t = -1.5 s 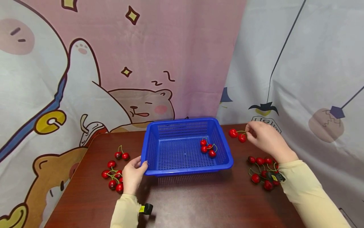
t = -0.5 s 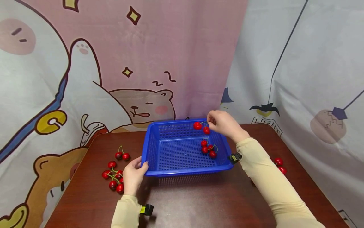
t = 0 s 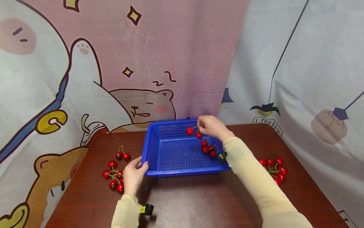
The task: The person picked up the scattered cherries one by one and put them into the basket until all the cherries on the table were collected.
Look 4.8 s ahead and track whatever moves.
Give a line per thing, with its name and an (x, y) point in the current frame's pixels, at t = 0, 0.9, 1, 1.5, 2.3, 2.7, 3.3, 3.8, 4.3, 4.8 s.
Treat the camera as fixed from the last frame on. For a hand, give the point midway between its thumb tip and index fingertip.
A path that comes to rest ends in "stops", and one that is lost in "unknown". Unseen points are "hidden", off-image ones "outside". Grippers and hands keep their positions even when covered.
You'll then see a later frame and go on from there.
pair of red cherries: (195, 132) (192, 141) stops
right hand: (202, 128) (198, 136) (198, 138) (197, 138) (204, 131) (219, 131) (243, 142) (254, 154) (254, 166) (254, 170)

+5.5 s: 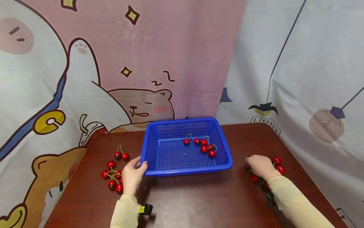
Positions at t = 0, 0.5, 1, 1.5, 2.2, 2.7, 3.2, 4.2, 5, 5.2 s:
pair of red cherries: (258, 177) (261, 178) (258, 174) (251, 152) (226, 129) (208, 131) (199, 138) (194, 149) stops
right hand: (253, 169) (253, 170) (254, 165) (253, 145) (229, 122) (210, 124) (199, 131) (196, 143) (194, 140) (193, 137)

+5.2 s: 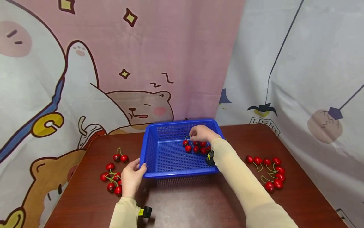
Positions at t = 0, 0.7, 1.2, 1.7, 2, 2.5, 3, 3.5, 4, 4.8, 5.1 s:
pair of red cherries: (274, 186) (274, 186) (274, 186) (274, 186) (274, 186) (274, 186) (274, 186) (274, 186) (272, 186) (265, 182) (261, 175)
right hand: (192, 138) (199, 133) (222, 134) (239, 141) (246, 150) (254, 166) (263, 174) (265, 177) (265, 176) (262, 173) (260, 167)

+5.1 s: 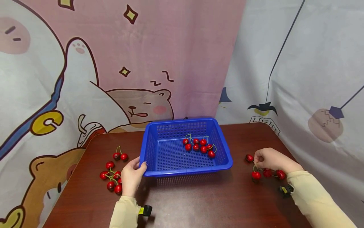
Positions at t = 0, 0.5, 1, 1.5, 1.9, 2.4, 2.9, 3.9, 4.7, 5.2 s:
pair of red cherries: (262, 174) (253, 151) (235, 131) (216, 126) (208, 127) (203, 128) (202, 132) (201, 136) stops
right hand: (260, 166) (254, 145) (237, 125) (219, 119) (210, 120) (206, 123) (206, 127) (206, 130) (207, 124) (218, 122)

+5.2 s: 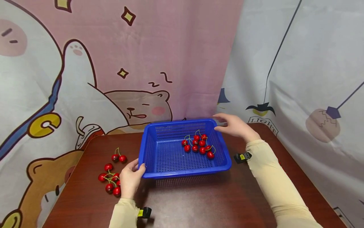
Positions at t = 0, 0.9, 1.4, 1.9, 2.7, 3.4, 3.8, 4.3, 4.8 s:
pair of red cherries: (252, 160) (252, 160) (252, 160) (252, 160) (252, 160) (253, 160) (255, 158) (248, 157) (236, 138)
right hand: (217, 123) (245, 140) (254, 154) (259, 167) (259, 173) (258, 172) (258, 169) (257, 157) (247, 138)

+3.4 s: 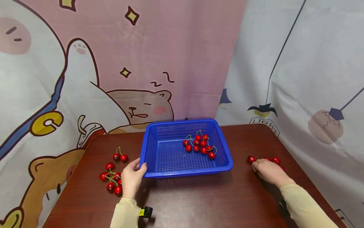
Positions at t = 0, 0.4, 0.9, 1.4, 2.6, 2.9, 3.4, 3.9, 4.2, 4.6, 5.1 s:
pair of red cherries: (255, 160) (257, 159) (250, 158) (238, 138) (193, 144) (193, 149) (195, 152) stops
right hand: (259, 172) (259, 169) (258, 158) (249, 138) (200, 139) (198, 143) (199, 146) (199, 148) (199, 149) (199, 148) (205, 145)

